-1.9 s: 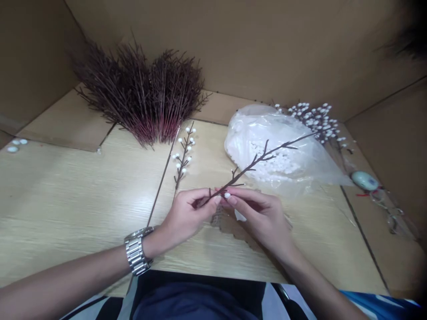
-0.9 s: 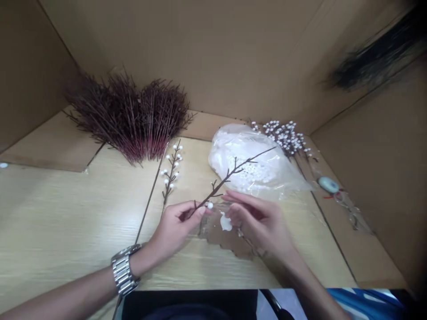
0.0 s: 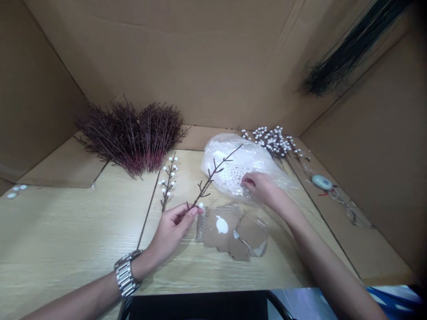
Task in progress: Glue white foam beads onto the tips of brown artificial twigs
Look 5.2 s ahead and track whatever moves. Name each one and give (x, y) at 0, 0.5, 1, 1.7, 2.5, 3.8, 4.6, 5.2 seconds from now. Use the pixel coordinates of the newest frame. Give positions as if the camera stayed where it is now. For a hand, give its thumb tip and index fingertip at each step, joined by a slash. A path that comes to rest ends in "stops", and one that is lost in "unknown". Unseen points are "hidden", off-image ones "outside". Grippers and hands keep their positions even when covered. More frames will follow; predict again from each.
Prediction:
brown artificial twig: (207, 183) (207, 182) (207, 181) (215, 189) (217, 197) (203, 188) (208, 192) (208, 191)
white foam bead: (201, 205) (200, 206) (199, 205) (197, 210) (193, 216) (187, 213) stops
left hand: (197, 209)/(202, 214) (198, 208)/(201, 214) (197, 209)/(201, 215) (196, 216)/(200, 202) (200, 223)/(198, 222) (198, 217)/(192, 219) stops
right hand: (244, 183)/(242, 186) (245, 180)/(243, 183) (248, 170)/(243, 169) (249, 153)/(245, 159) (240, 156)/(235, 165) (211, 215)/(207, 210) (207, 219)/(202, 207) (206, 220)/(200, 208)

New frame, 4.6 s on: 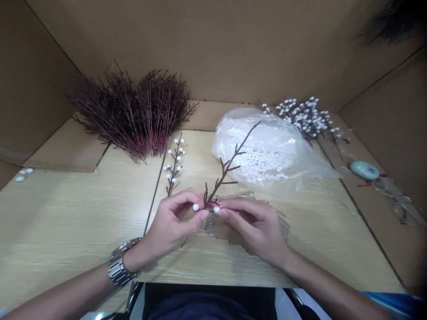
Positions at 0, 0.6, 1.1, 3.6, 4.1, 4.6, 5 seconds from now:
brown artificial twig: (220, 181) (220, 181) (218, 180) (209, 179) (217, 180) (218, 189) (228, 216)
white foam bead: (195, 207) (195, 206) (196, 205) (191, 207) (194, 214) (194, 225) (199, 238)
white foam bead: (217, 209) (214, 209) (213, 207) (209, 207) (213, 216) (213, 233) (216, 249)
left hand: (208, 211)/(202, 213) (209, 210)/(202, 213) (209, 207)/(203, 211) (204, 209)/(199, 210) (207, 217)/(200, 219) (206, 237)/(200, 231) (211, 253)/(204, 245)

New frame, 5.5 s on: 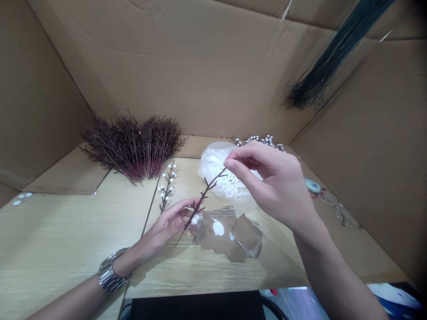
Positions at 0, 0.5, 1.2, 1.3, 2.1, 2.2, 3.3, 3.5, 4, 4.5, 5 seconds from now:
brown artificial twig: (202, 196) (197, 197) (191, 193) (190, 191) (195, 192) (195, 192) (196, 193) (196, 192) (196, 191) (196, 191) (198, 195)
white foam bead: (195, 220) (188, 218) (178, 217) (176, 215) (181, 219) stops
white foam bead: hidden hidden hidden (236, 168) (198, 208) (198, 208) (199, 212) (198, 211) (198, 211) (197, 211) (199, 214)
left hand: (185, 218)/(201, 203) (193, 218)/(191, 217) (189, 213)/(188, 215) (188, 211)/(187, 214) (192, 215)/(188, 218) (191, 215)/(188, 218) (194, 216)/(192, 217) (193, 215)/(191, 217) (194, 214)/(191, 217) (194, 214)/(190, 218) (194, 218)/(191, 222)
right hand: (228, 163)/(227, 170) (218, 163)/(219, 172) (222, 167)/(219, 162) (230, 176)/(229, 164) (198, 210)/(195, 206) (198, 210)/(194, 206) (200, 214)/(193, 209) (200, 213)/(193, 208) (199, 213)/(193, 207) (198, 213)/(192, 207) (237, 184)/(233, 181)

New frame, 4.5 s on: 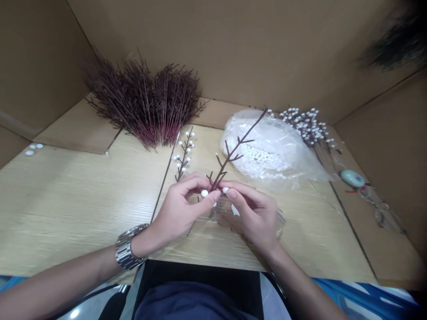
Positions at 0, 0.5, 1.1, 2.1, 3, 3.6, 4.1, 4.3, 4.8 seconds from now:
brown artificial twig: (223, 166) (224, 171) (226, 174) (234, 181) (250, 193) (241, 185) (225, 175) stops
white foam bead: (204, 193) (204, 195) (206, 198) (209, 203) (211, 215) (202, 207) (195, 201) stops
white foam bead: (225, 190) (224, 193) (225, 195) (227, 198) (217, 200) (209, 195) (203, 186) stops
white foam bead: hidden hidden hidden hidden hidden hidden (243, 186) (233, 195) (230, 195)
left hand: (218, 192)/(213, 196) (217, 196)/(213, 200) (220, 198)/(214, 202) (218, 200)/(214, 207) (226, 216)/(227, 204) (223, 206)/(219, 209) (216, 195)/(211, 198) stops
right hand: (224, 192)/(219, 185) (266, 164)/(260, 160) (264, 163)/(262, 167) (279, 139)/(283, 158) (314, 129)/(300, 149) (303, 124)/(286, 136) (243, 192)/(240, 174) (230, 203)/(229, 192) (229, 200)/(224, 190)

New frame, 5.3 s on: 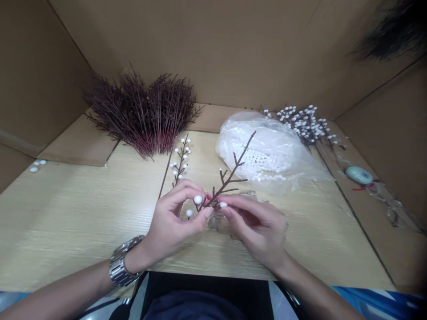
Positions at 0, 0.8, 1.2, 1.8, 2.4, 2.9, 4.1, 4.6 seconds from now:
right hand: (222, 211)/(217, 200) (220, 211)/(215, 199) (221, 209)/(215, 200) (219, 209)/(214, 201) (219, 205)/(217, 197) (222, 207)/(219, 195) (251, 159)/(248, 160) (248, 186)/(248, 179)

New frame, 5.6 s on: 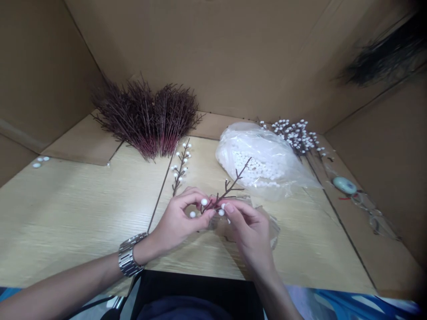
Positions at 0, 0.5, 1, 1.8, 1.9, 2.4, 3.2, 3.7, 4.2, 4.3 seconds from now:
brown artificial twig: (225, 194) (224, 194) (225, 192) (231, 206) (235, 213) (242, 219) (222, 222) (229, 226) (219, 214) (219, 212)
white foam bead: (193, 214) (192, 214) (193, 213) (195, 222) (197, 227) (204, 228) hidden hidden hidden hidden
white foam bead: (204, 202) (204, 202) (204, 201) (209, 210) (211, 215) (215, 217) hidden hidden hidden hidden
white foam bead: (221, 212) (220, 212) (220, 212) (226, 229) (228, 237) (231, 244) hidden hidden hidden hidden
white foam bead: (223, 206) (222, 206) (221, 206) (225, 223) (227, 230) (230, 235) (221, 238) (231, 240) (225, 232) (224, 232)
left hand: (214, 210)/(212, 211) (214, 210)/(213, 209) (214, 209)/(213, 209) (220, 220)/(213, 222) (224, 227)/(214, 228) (224, 231)/(224, 230) (216, 218)/(217, 220) (226, 230)/(224, 229) (219, 220)/(215, 223) (219, 218)/(215, 222)
right hand: (223, 205)/(218, 204) (222, 206)/(219, 203) (220, 205)/(218, 202) (275, 181)/(266, 173) (275, 178)/(268, 176) (290, 185)/(287, 191) (268, 190)/(271, 199) (265, 189)/(267, 199) (265, 172)/(260, 174) (261, 169)/(255, 170)

